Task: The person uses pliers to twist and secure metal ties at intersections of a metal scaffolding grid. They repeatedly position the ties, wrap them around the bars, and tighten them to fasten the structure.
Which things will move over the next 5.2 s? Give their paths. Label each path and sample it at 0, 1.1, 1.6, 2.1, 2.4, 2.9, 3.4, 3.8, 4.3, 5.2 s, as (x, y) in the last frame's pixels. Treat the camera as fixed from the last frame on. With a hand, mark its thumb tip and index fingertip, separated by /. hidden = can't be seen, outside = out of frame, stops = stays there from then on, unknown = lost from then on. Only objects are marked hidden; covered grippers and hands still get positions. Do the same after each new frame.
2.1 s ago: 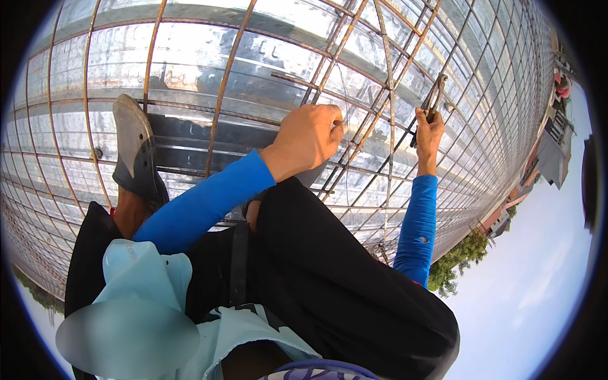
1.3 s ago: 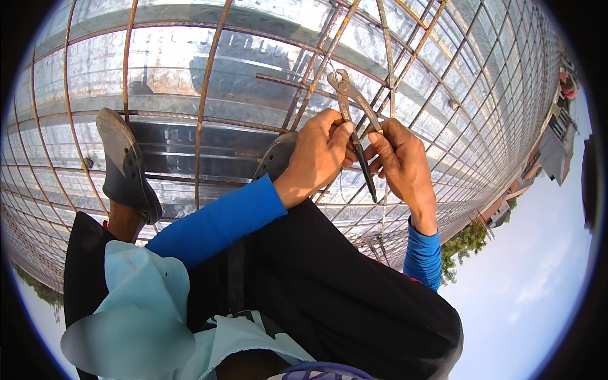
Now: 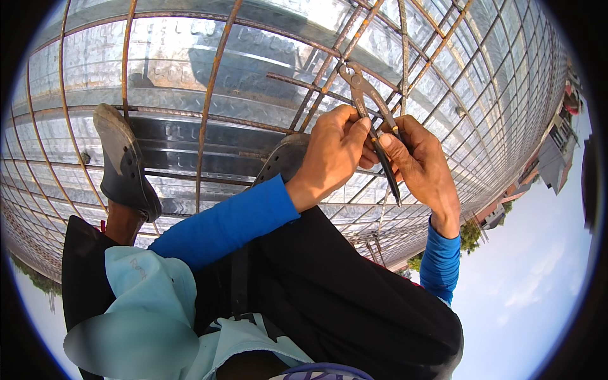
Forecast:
metal tying pliers: (371, 122) (376, 106) (385, 97) (374, 118) (364, 115) (371, 113) (380, 120) (378, 112) (371, 114) (376, 110)
thin metal tie wire: hidden hidden (381, 200) (382, 210) (370, 214) (383, 203) (383, 198) (380, 198) (378, 199) hidden
left hand: (368, 119)/(369, 130) (384, 122)/(363, 115) (384, 128)/(386, 133) (376, 141)/(374, 149) (374, 150)/(368, 160) (381, 122)/(369, 120) (377, 84)/(384, 96) (378, 85)/(379, 92) (379, 111)/(368, 114) (380, 88)/(387, 101)
right hand: (380, 142)/(389, 140) (391, 154)/(399, 106) (408, 132)/(405, 102) (381, 137)/(377, 158) (367, 146)/(358, 155) (389, 132)/(377, 154) (405, 137)/(380, 153) (389, 152)/(397, 132) (373, 147)/(370, 162) (382, 157)/(394, 140)

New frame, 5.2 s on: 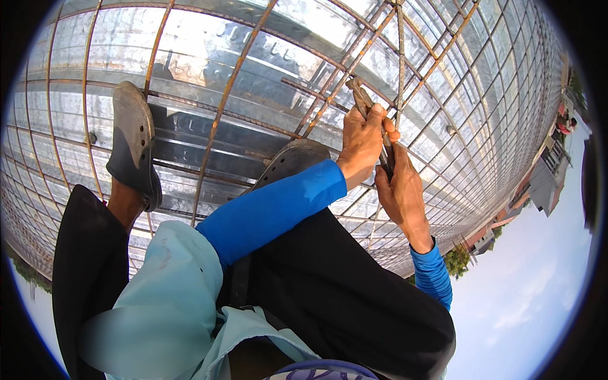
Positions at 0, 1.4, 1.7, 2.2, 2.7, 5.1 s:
metal tying pliers: (374, 123) (356, 122) (358, 128) (352, 132) (350, 132) (362, 141)
left hand: (380, 103)/(385, 115) (348, 101)/(348, 114) (346, 99)/(349, 114) (346, 92)/(346, 109) (344, 91)/(342, 109) (349, 118)/(360, 129)
right hand: (378, 167)/(389, 152) (355, 150)/(352, 166) (371, 142)/(352, 163) (371, 138)/(347, 157) (355, 149)/(341, 156) (365, 157)/(352, 160)

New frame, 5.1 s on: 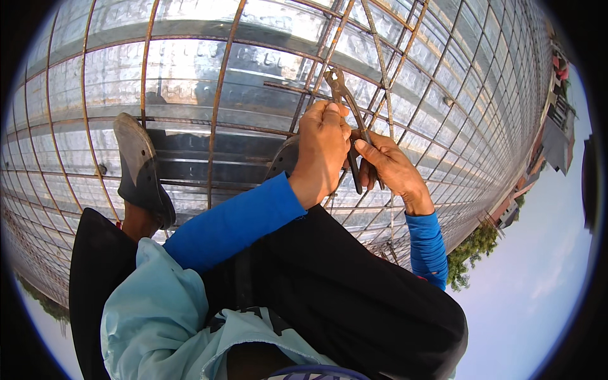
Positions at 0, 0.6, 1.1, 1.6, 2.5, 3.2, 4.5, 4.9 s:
metal tying pliers: (353, 123) (352, 118) (354, 115) (356, 111) (352, 112) (352, 110) (354, 106) (348, 107)
left hand: (335, 103)/(348, 112) (346, 131)/(354, 142) (359, 130)/(354, 136) (363, 102)/(367, 108) (351, 94)/(354, 99) (353, 93)/(356, 106) (355, 99)/(359, 105) (343, 99)/(345, 107)
right hand: (360, 139)/(350, 145) (361, 136)/(351, 145) (367, 122)/(357, 150) (358, 148)/(368, 130) (352, 153)/(359, 137) (367, 130)/(360, 158) (359, 140)/(374, 126) (358, 137)/(354, 156)

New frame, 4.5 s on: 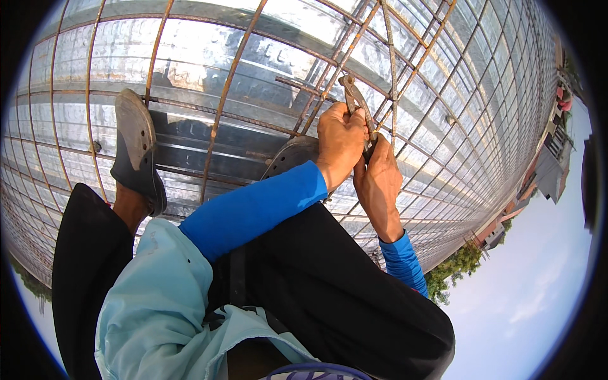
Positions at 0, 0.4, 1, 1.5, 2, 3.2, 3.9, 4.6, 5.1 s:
metal tying pliers: (361, 116) (356, 116) (358, 116) (357, 139) (360, 129) (354, 142) stops
thin metal tie wire: hidden (336, 114) hidden hidden hidden (393, 126) (365, 131) (375, 127) (386, 102)
left hand: (363, 109)/(366, 116) (351, 108)/(351, 116) (360, 110)/(359, 114) (365, 116)/(369, 127) (379, 107)/(374, 115) (369, 97)/(359, 84) (365, 49)/(370, 60) (370, 79)/(375, 62) (365, 44)/(350, 35)
right hand: (361, 151)/(378, 138) (362, 147)/(355, 165) (351, 153)/(358, 149) (348, 180)/(352, 175) (398, 175)/(397, 167) (420, 148)/(409, 146) (376, 159)/(362, 151) (387, 161)/(379, 143) (398, 134)/(389, 122)

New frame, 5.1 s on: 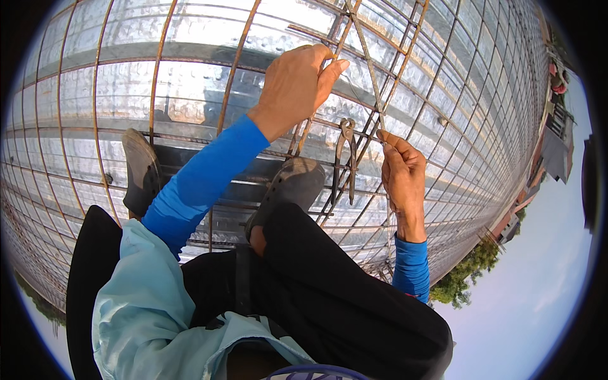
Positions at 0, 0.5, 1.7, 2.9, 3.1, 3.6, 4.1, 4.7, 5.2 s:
thin metal tie wire: (369, 116) (362, 85) (341, 73) (354, 59) (357, 59) (367, 62) (358, 43) (366, 25) (388, 114)
left hand: (340, 64)/(326, 58) (288, 55)/(291, 49) (289, 36)/(298, 27) (301, 68)/(302, 59) (306, 63)/(310, 52) (312, 57)/(311, 51) (332, 43)/(331, 38) (342, 42)/(342, 38) (363, 56)/(364, 54)
right hand: (386, 144)/(376, 134) (386, 111)/(373, 105) (355, 98)/(342, 87) (369, 74)/(354, 71) (367, 75)/(352, 72) (388, 48)/(361, 48) (358, 52)/(357, 50) (344, 57)/(348, 56) (316, 56)/(320, 66)

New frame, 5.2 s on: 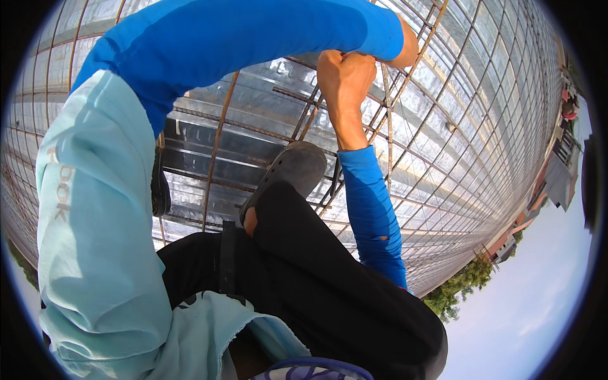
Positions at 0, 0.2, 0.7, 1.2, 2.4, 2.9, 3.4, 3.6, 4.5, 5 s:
metal tying pliers: (335, 176) (335, 176) (335, 176) (345, 156) (373, 77) (379, 78) (385, 68) (386, 70) (380, 66) (376, 74)
left hand: (376, 51)/(377, 49) (372, 56)/(375, 55) (368, 95)/(358, 89) (361, 112)/(351, 111) (399, 69)/(395, 99) (400, 67)/(402, 99) (406, 69)/(404, 102) (406, 64)/(409, 103) (378, 80)/(387, 91) (382, 100)/(389, 108)
right hand: (329, 44)/(333, 55) (325, 44)/(329, 46) (342, 166)/(364, 156) (339, 172)/(347, 167) (395, 110)/(394, 107) (392, 103)/(402, 103) (410, 118)/(418, 75) (415, 112)/(422, 71) (401, 100)/(406, 125) (388, 108)/(390, 131)

